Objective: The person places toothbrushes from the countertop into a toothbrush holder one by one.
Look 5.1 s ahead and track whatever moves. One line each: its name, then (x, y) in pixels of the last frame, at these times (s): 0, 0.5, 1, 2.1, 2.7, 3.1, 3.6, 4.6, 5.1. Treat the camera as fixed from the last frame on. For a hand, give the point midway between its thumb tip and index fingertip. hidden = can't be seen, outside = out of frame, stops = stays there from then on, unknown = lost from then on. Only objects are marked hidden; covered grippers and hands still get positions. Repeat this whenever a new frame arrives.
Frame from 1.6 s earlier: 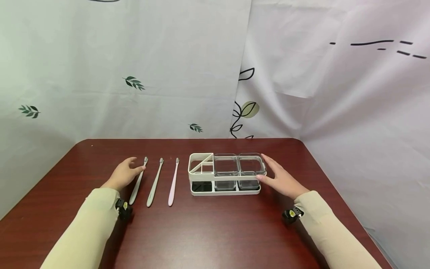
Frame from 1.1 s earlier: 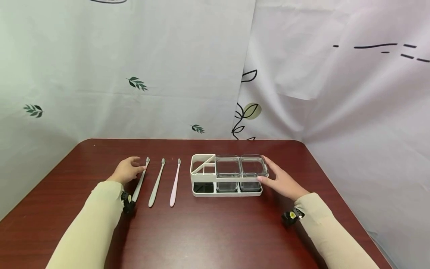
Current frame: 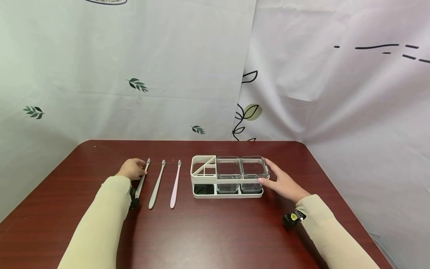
pale gray toothbrush: (142, 182) (144, 181) (145, 178) (155, 165) (165, 157) (176, 151) (188, 144) (205, 145) (210, 153)
left hand: (139, 171) (141, 172) (142, 170) (149, 147) (159, 139) (168, 132) (178, 125) (198, 131) (206, 140)

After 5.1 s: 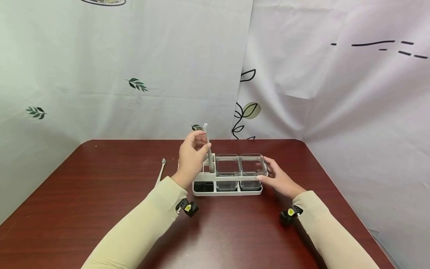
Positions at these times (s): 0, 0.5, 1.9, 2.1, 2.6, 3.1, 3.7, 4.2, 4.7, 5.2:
pale gray toothbrush: (209, 151) (211, 159) (213, 166) stops
left hand: (205, 139) (208, 147) (211, 156) (211, 156) (212, 155) (210, 152) (194, 147) (179, 144) (165, 146) (157, 151)

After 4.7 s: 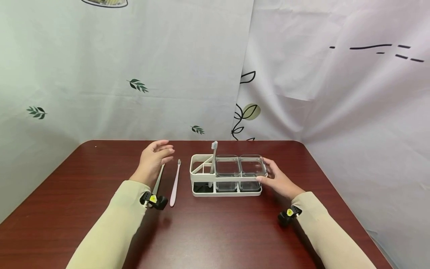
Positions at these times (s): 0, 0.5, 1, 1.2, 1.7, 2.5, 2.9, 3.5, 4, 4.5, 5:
pale green toothbrush: (159, 183) (159, 183) (159, 183) (159, 183) (159, 183) (158, 182) (158, 183) (158, 182) (158, 179) (159, 173) (164, 164)
left hand: (165, 146) (158, 152) (152, 156) (153, 159) (155, 167) (157, 170) (157, 171) (158, 172) (156, 168) (157, 157) (161, 145)

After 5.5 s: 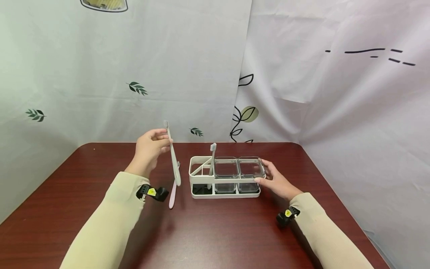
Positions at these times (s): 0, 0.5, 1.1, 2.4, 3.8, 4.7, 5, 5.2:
pale green toothbrush: (173, 155) (181, 150) (191, 145) (204, 158) (206, 166) stops
left hand: (165, 136) (170, 131) (180, 129) (200, 145) (202, 156) (201, 155) (196, 152) (192, 151)

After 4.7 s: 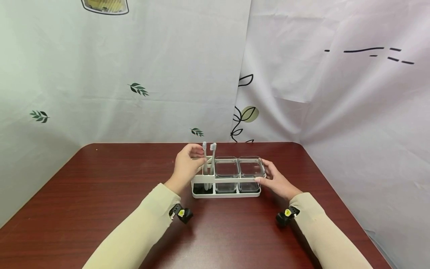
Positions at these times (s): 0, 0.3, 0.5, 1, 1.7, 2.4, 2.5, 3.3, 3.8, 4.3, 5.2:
left hand: (201, 155) (196, 152) (192, 151) (180, 147) (170, 152) (167, 157) (167, 157) (170, 164) (172, 168) (174, 170) (175, 173)

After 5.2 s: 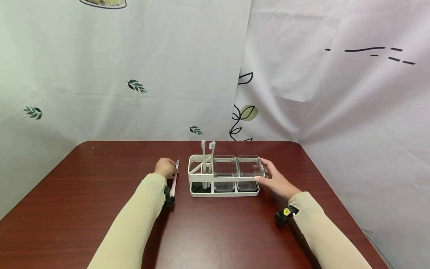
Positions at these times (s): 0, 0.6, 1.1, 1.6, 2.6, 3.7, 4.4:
pink toothbrush: (174, 183) (174, 183) (174, 183) (172, 181) (169, 172) (173, 157) (183, 149)
left hand: (173, 172) (172, 172) (174, 174) (172, 172) (165, 155) (164, 137) (170, 128)

